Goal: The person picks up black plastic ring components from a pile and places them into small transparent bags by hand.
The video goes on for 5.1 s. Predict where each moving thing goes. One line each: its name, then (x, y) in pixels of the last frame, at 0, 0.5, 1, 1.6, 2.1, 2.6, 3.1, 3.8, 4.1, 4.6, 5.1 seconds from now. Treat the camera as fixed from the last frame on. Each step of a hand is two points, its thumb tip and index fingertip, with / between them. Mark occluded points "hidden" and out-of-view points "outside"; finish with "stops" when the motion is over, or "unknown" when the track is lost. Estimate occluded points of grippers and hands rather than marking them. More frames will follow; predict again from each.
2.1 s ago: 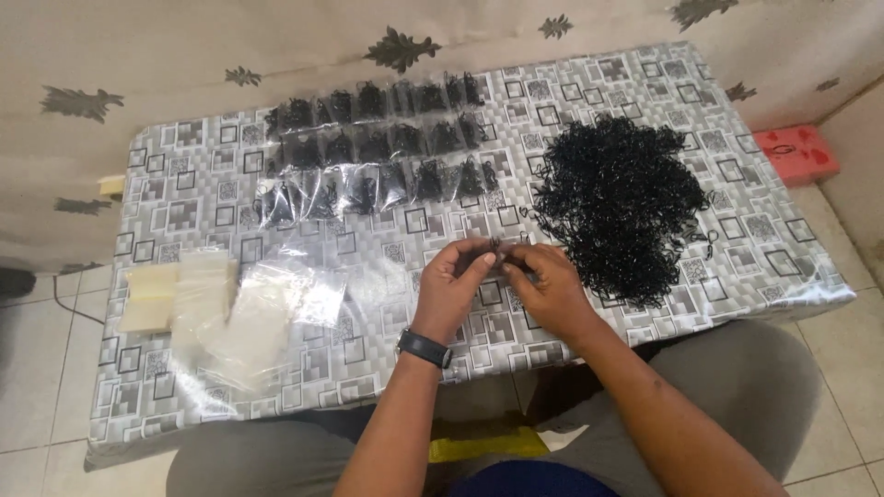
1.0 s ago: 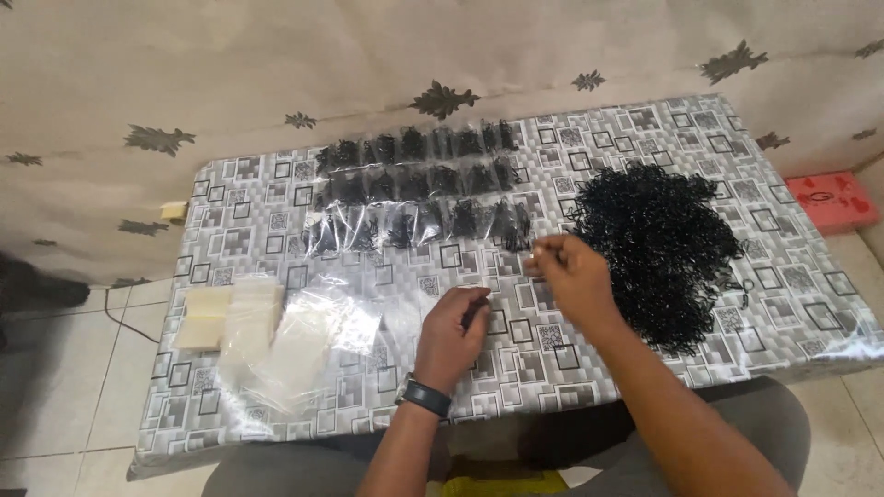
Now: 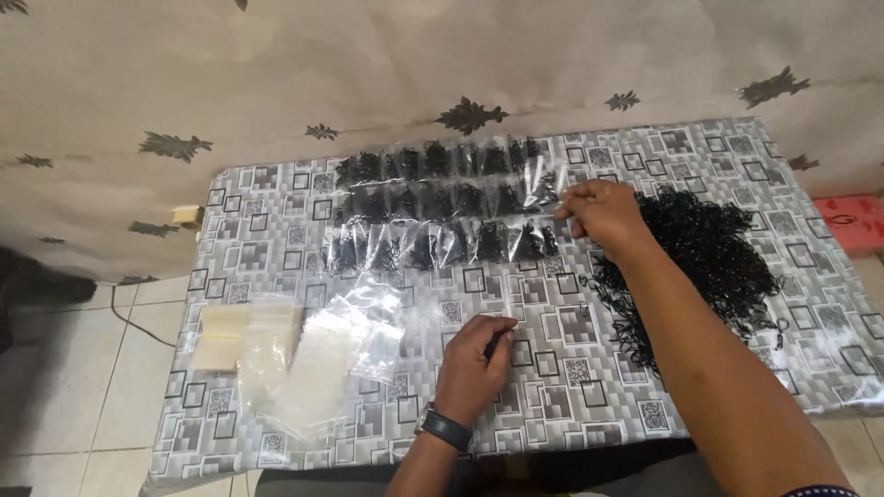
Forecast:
small clear bag of black rings: (541, 188) (508, 198) (530, 194) stops
small clear bag of black rings: (435, 202) (435, 202) (435, 202) (435, 202) (450, 193) (460, 197) (532, 315) (550, 335) stops
left hand: (508, 336)/(517, 324) (504, 335)/(513, 324) (508, 331)/(514, 314) (515, 248)/(494, 211) (489, 206)/(463, 176) (460, 197)/(453, 194) (530, 322)/(516, 296) (547, 349)/(540, 314) (550, 355)/(547, 318) (550, 352)/(545, 315) (548, 355)/(539, 317)
right hand: (565, 201)/(561, 197) (497, 195)/(498, 203) (553, 385)/(549, 370) (560, 384)/(557, 373) (561, 385)/(556, 372) (559, 385)/(557, 373) (633, 336)/(641, 322) (615, 308)/(610, 301) (577, 314)/(571, 310) (571, 317)/(558, 311) (578, 310)/(560, 303)

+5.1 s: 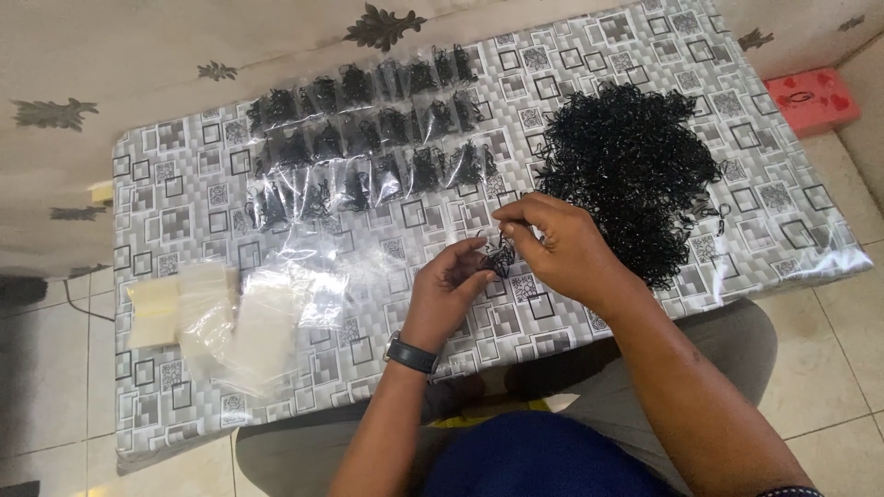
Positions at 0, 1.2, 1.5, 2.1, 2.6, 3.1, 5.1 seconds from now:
small clear bag of black rings: (497, 257) (493, 258) (494, 257) (491, 255) (438, 218) (384, 118) (361, 132)
left hand: (493, 276)/(481, 240) (491, 278)/(484, 244) (490, 277)/(481, 242) (490, 275)/(479, 240) (430, 230)/(424, 213) (377, 102)/(370, 120) outside
right hand: (510, 225)/(492, 221) (499, 228)/(487, 222) (507, 223)/(488, 217) (512, 239)/(487, 229) (533, 296)/(517, 268) (518, 290)/(513, 269) (535, 299)/(526, 288)

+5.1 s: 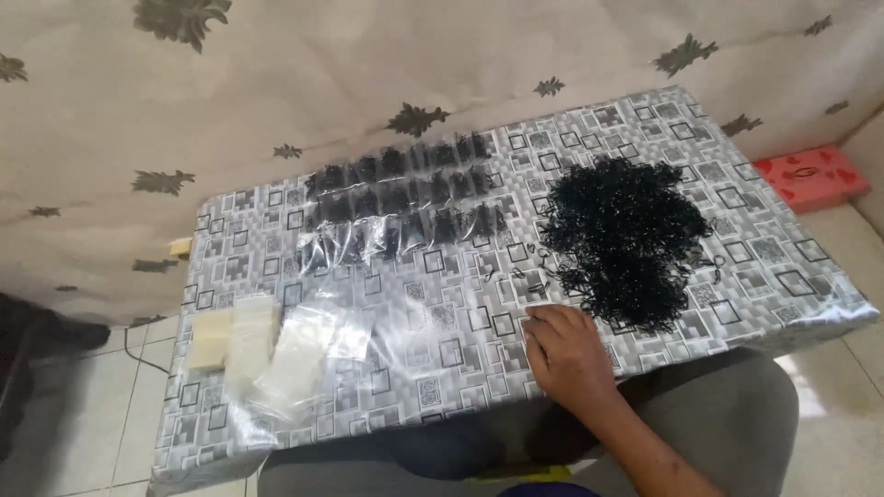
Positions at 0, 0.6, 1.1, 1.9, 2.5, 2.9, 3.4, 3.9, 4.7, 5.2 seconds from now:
small transparent zip bag: hidden hidden (334, 351) (448, 328) (486, 323) (485, 325) (485, 326) (490, 325) (482, 320) (486, 319)
left hand: outside/(880, 215) (587, 418)/(576, 362) (357, 370)/(335, 340) (440, 332)/(421, 295) (476, 318)/(477, 314) (477, 320)/(476, 316) (473, 317)/(475, 306) stops
right hand: (530, 336)/(522, 326) (521, 330)/(516, 322) (517, 302)/(520, 271) (462, 324)/(465, 306) (494, 312)/(497, 308) (494, 318)/(505, 317) (496, 317)/(498, 315) (497, 315)/(500, 313) (495, 312)/(501, 298) (495, 313)/(501, 300)

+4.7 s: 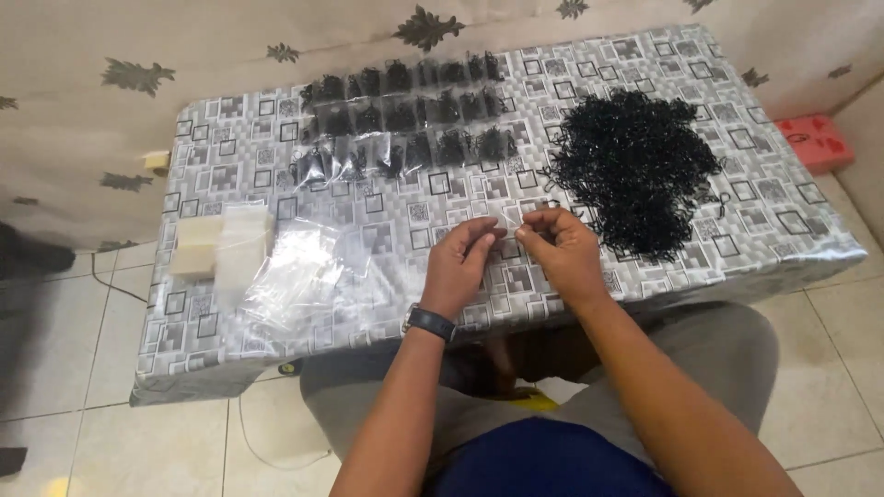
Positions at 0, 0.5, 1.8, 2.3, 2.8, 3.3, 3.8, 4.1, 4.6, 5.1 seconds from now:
small transparent zip bag: (507, 237) (512, 236) (500, 236) (505, 242) (507, 233) (504, 240) (518, 230) (477, 223) (482, 224) (490, 222)
left hand: (497, 238)/(503, 220) (500, 238)/(503, 220) (489, 221)/(497, 232) (502, 229)/(508, 232) (485, 226)/(485, 200) (490, 227)/(508, 214) (531, 247)/(526, 205) (496, 224)/(473, 187) (503, 229)/(482, 191) (510, 234)/(490, 195)
right hand: (519, 232)/(526, 219) (520, 231)/(526, 220) (509, 223)/(512, 229) (514, 235)/(519, 237) (526, 231)/(525, 230) (517, 235)/(503, 228) (524, 229)/(505, 227) (581, 209)/(591, 191) (595, 204)/(600, 193) (518, 204)/(516, 195)

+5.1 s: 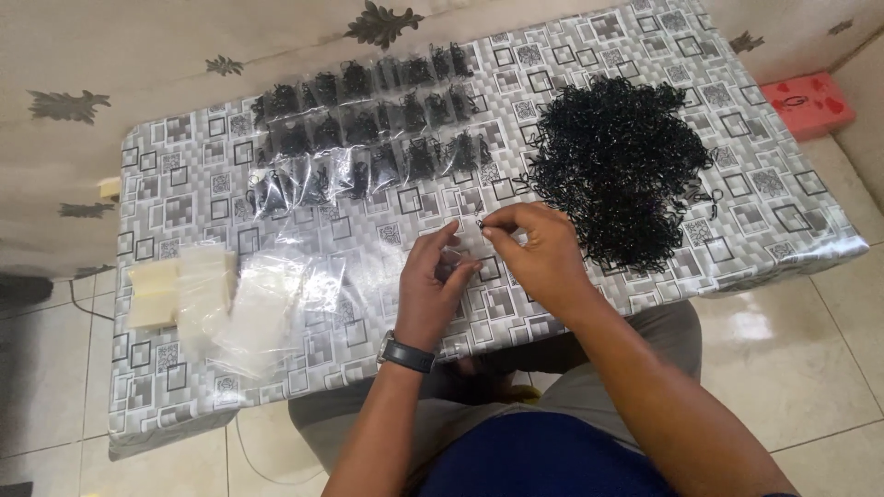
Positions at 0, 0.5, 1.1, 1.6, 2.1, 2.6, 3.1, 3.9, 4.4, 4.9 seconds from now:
small transparent zip bag: (459, 251) (461, 248) (451, 250) (454, 251) (455, 249) (445, 249) (441, 248) (445, 216) (455, 213) (454, 212)
left hand: (481, 263)/(457, 221) (481, 263)/(458, 220) (479, 260)/(453, 219) (482, 264)/(457, 221) (481, 265)/(456, 222) (470, 256)/(444, 218) (462, 253)/(438, 220) (470, 229)/(448, 184) (480, 228)/(458, 180) (476, 226)/(449, 180)
right hand: (487, 231)/(483, 223) (486, 243)/(480, 236) (591, 223)/(608, 200) (518, 218)/(518, 207) (490, 234)/(480, 229) (501, 221)/(484, 209) (562, 210)/(572, 188) (462, 187)/(461, 174) (472, 190)/(463, 179) (482, 177)/(470, 172)

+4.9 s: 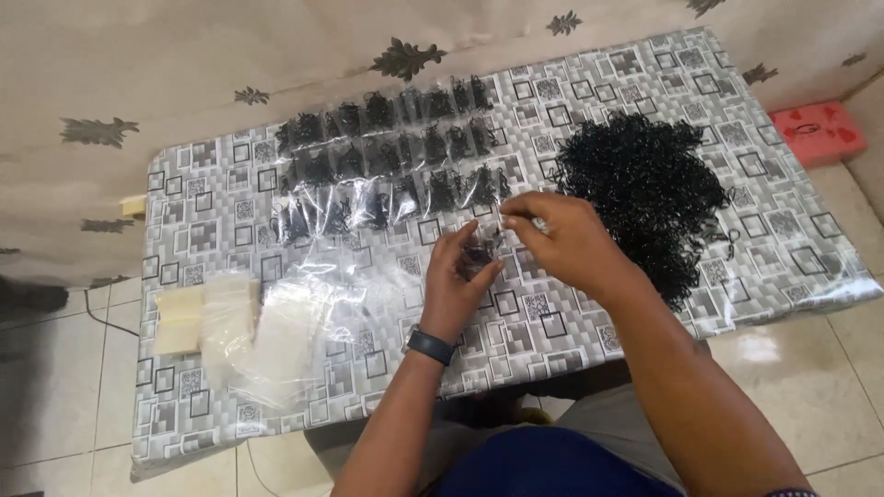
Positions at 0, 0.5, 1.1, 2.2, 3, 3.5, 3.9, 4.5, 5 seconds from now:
left hand: (501, 266)/(475, 220) (499, 264)/(471, 221) (508, 273)/(488, 225) (490, 259)/(473, 241) (495, 272)/(487, 245) (492, 267)/(483, 239) (492, 269)/(485, 241) (483, 259)/(469, 228) (485, 258)/(470, 233)
right hand: (512, 224)/(499, 218) (596, 252)/(600, 238) (521, 228)/(512, 226) (595, 257)/(599, 247) (504, 221)/(500, 213) (509, 231)/(504, 213) (503, 227)/(503, 211) (513, 226)/(504, 215) (507, 258)/(496, 254)

